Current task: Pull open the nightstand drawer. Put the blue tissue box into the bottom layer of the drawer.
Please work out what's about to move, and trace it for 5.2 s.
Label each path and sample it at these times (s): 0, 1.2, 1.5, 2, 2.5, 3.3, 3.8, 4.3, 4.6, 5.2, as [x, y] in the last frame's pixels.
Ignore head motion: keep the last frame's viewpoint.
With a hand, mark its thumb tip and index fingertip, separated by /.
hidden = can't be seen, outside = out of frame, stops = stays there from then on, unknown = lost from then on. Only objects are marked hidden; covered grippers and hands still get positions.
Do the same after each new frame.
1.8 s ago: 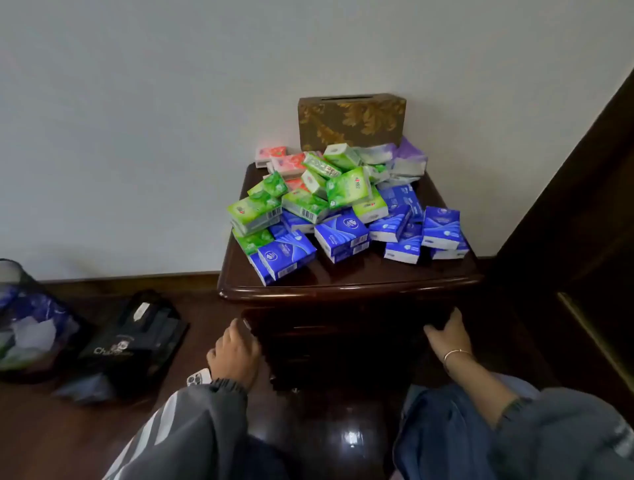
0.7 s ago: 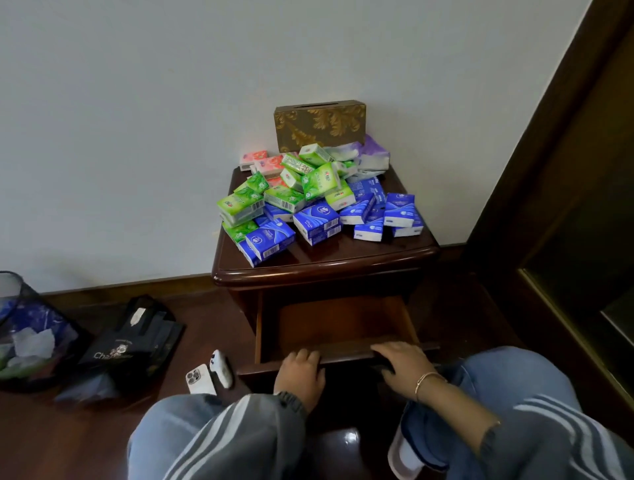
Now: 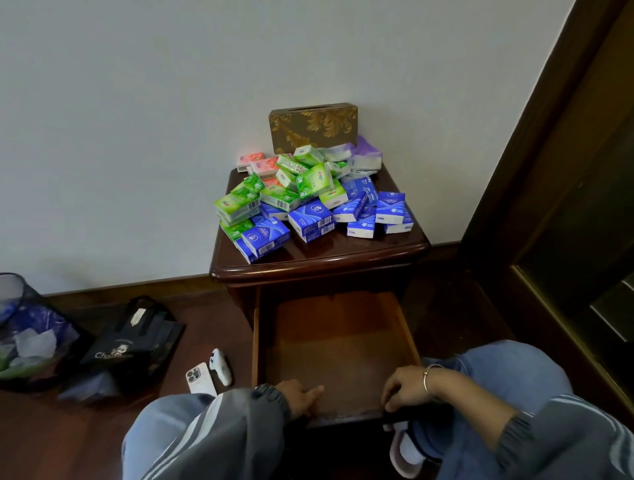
stack of blue tissue packs: [311, 221] [309, 223] [310, 223] [311, 226] [311, 236] [322, 366] [305, 403] [288, 414] stops
stack of blue tissue packs: [263, 239] [266, 245] [262, 250] [259, 251] [259, 252] [220, 337] [223, 337] [230, 338] [237, 338] [288, 349]
left hand: [322, 384]/[310, 412] [279, 247]/[254, 254] [273, 259]/[253, 251] [267, 257]/[254, 252] [268, 260]/[251, 251] [229, 331]/[230, 342] [227, 336]/[215, 336] [234, 336]/[226, 339] [239, 336]/[233, 341] [287, 353]/[286, 360]
right hand: [384, 405]/[379, 404] [314, 221]/[315, 216] [316, 232]/[307, 205] [310, 225]/[306, 209] [313, 245]/[305, 208] [304, 368]/[319, 359] [298, 402]/[309, 388] [280, 405]/[281, 403] [280, 398]/[279, 400] [292, 350]/[295, 333]

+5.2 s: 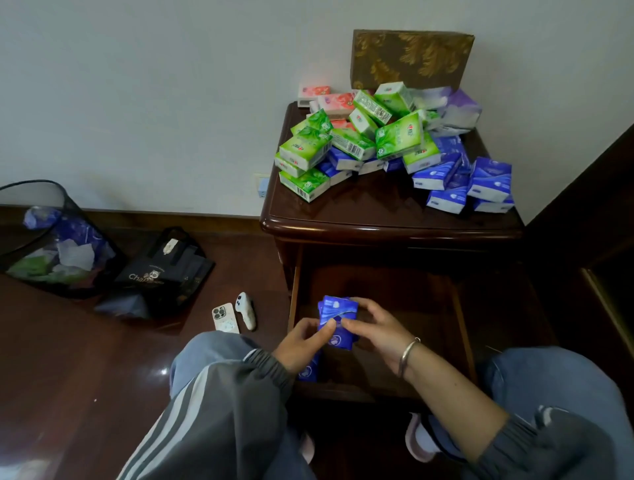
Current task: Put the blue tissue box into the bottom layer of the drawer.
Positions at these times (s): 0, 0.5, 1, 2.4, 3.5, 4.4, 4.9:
stack of blue tissue packs: [338, 321] [339, 363] [333, 365] stops
stack of blue tissue packs: [490, 184] [490, 184] [490, 184] [490, 184] [495, 189] [489, 192] [482, 195]
stack of blue tissue packs: [443, 185] [443, 185] [443, 185] [443, 185] [448, 194] [443, 204] [433, 194]
left hand: [334, 324]/[331, 329] [293, 324]/[294, 332] [290, 323]/[291, 333] [352, 237]/[355, 225] [452, 227]/[439, 204] [449, 222]/[432, 185] [439, 207]/[427, 175]
right hand: [341, 323]/[344, 304] [341, 364]/[349, 351] [332, 379]/[330, 367] [487, 164]/[507, 138] [487, 191]/[491, 173] [494, 185]/[491, 164] [472, 191]/[500, 185]

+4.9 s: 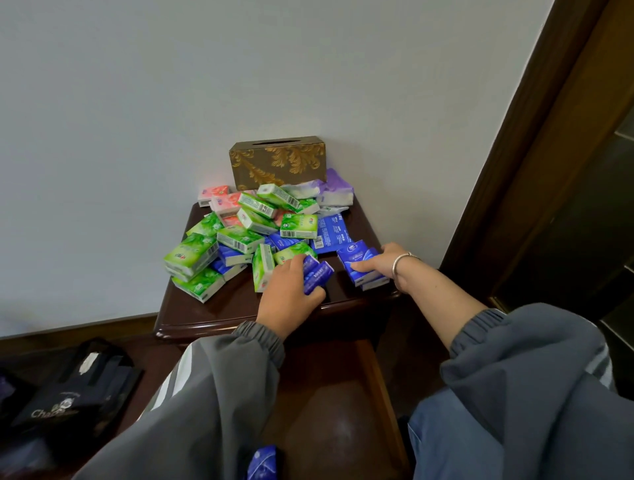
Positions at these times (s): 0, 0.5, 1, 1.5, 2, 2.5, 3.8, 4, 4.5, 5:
stack of blue tissue packs: [361, 264] [385, 255] [342, 309] [279, 359] [271, 397] [308, 455] [293, 465] stops
stack of blue tissue packs: [315, 273] [297, 262] [272, 340] [251, 435] [245, 464] [201, 435] [210, 441] [211, 442] [230, 435] [245, 422]
left hand: [320, 285]/[306, 258] [289, 253]/[304, 251] [273, 322]/[250, 293] [251, 380]/[267, 382] [245, 409]/[260, 411] [196, 416]/[176, 403] [211, 419]/[203, 407] [213, 420]/[206, 408] [231, 427]/[225, 416] [218, 404]/[250, 396]
right hand: [349, 264]/[376, 251] [383, 249]/[374, 245] [357, 297]/[338, 283] [286, 347]/[280, 331] [272, 398]/[270, 379] [311, 462]/[302, 437] [296, 461]/[300, 445] [297, 471]/[298, 464] [252, 413]/[251, 415] [259, 431]/[261, 417]

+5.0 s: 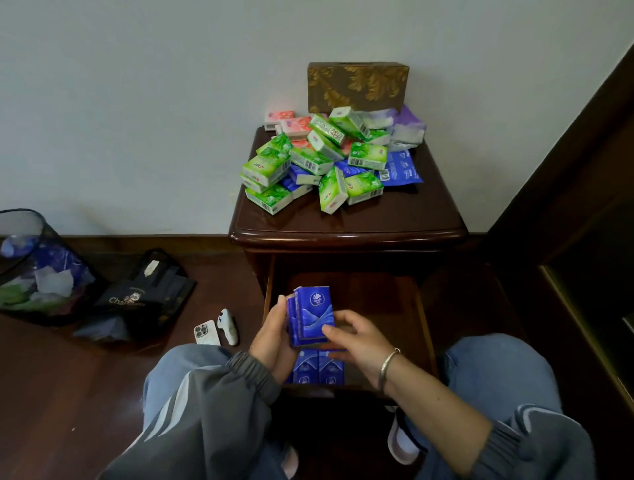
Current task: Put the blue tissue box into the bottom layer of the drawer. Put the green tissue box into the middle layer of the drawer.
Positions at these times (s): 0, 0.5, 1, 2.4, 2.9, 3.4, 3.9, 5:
stack of blue tissue packs: [310, 316] [316, 311] [312, 318] [357, 370] stops
pair of green tissue packs: [266, 169] [266, 169] [266, 169] [266, 169] [266, 169] [272, 163] [270, 162] [239, 186]
blue tissue pack: [304, 175] [304, 175] [304, 175] [304, 175] [304, 175] [304, 175] [304, 175] [289, 167]
left hand: [287, 298]/[311, 300] [288, 304]/[299, 298] [307, 309]/[305, 310] [281, 339]/[270, 343] [259, 177]/[227, 148] [281, 181]/[262, 147] [277, 173]/[267, 142] [254, 192]/[220, 172]
right hand: [320, 326]/[321, 316] [336, 324]/[333, 317] [321, 330]/[320, 332] [348, 360]/[357, 351] [330, 194]/[346, 143] [327, 212]/[339, 181] [329, 214]/[340, 182] [293, 183]/[293, 163]

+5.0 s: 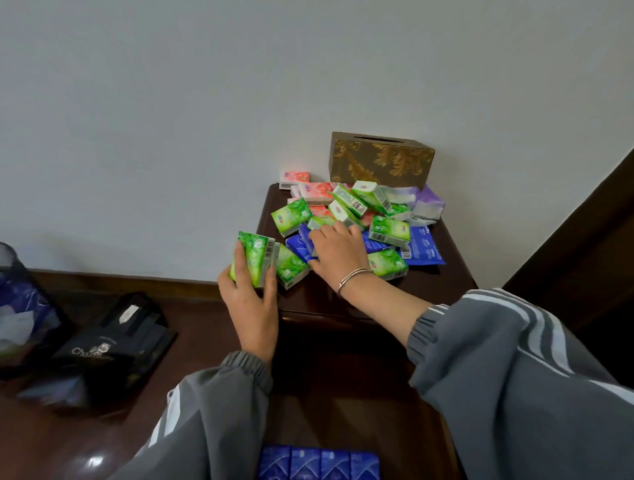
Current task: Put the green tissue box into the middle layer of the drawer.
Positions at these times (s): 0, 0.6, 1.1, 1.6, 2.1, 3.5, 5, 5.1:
pair of green tissue packs: [255, 259] [258, 260] [260, 262] [263, 262] [274, 256] [294, 388] [273, 376] [272, 376]
blue tissue pack: [308, 239] [306, 237] [306, 238] [300, 211] [353, 332] [304, 479] [292, 473] [289, 470]
blue tissue pack: [299, 247] [300, 248] [298, 244] [301, 221] [339, 339] [405, 451] outside outside
left hand: [270, 266]/[235, 242] [274, 271]/[246, 245] [277, 273]/[250, 245] [278, 274]/[252, 246] [289, 270]/[266, 243] [297, 392]/[278, 357] [275, 376]/[253, 348] [274, 375]/[251, 348]
right hand: [310, 256]/[313, 235] [310, 263]/[301, 236] [332, 269]/[327, 264] [317, 211]/[322, 217] [391, 269]/[395, 274] [411, 453]/[402, 439] [289, 477]/[290, 435] outside/[288, 439]

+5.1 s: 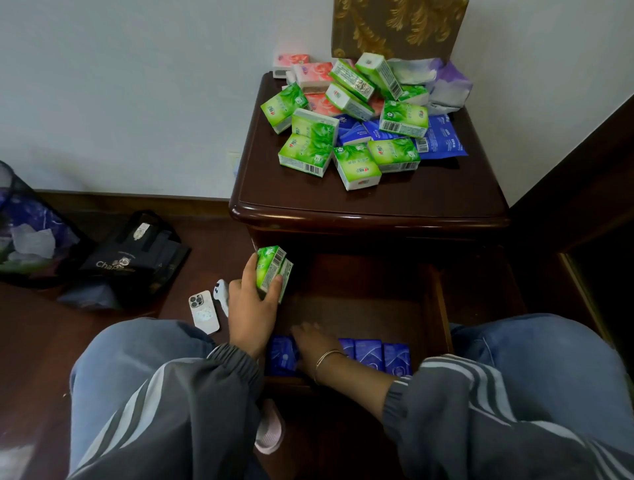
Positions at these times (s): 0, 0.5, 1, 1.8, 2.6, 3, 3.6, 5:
pair of green tissue packs: [272, 272] [284, 272] [289, 281] [313, 297] [290, 317] stops
blue tissue pack: [294, 350] [410, 333] [395, 361] stops
green tissue pack: [315, 127] [315, 127] [315, 127] [315, 127] [315, 127] [315, 127] [315, 127] [320, 101]
left hand: [276, 272]/[252, 248] [287, 272]/[264, 248] [292, 281]/[270, 258] [323, 306]/[306, 266] [272, 341]/[272, 332] [276, 340]/[272, 330] [255, 268]/[250, 247] [306, 102]/[307, 94]
right hand: [299, 360]/[295, 329] [407, 331]/[421, 321] [397, 368]/[409, 347] [320, 282]/[320, 285] [292, 309]/[292, 297] [287, 312]/[302, 293] [433, 192]/[445, 168] [434, 193]/[452, 173]

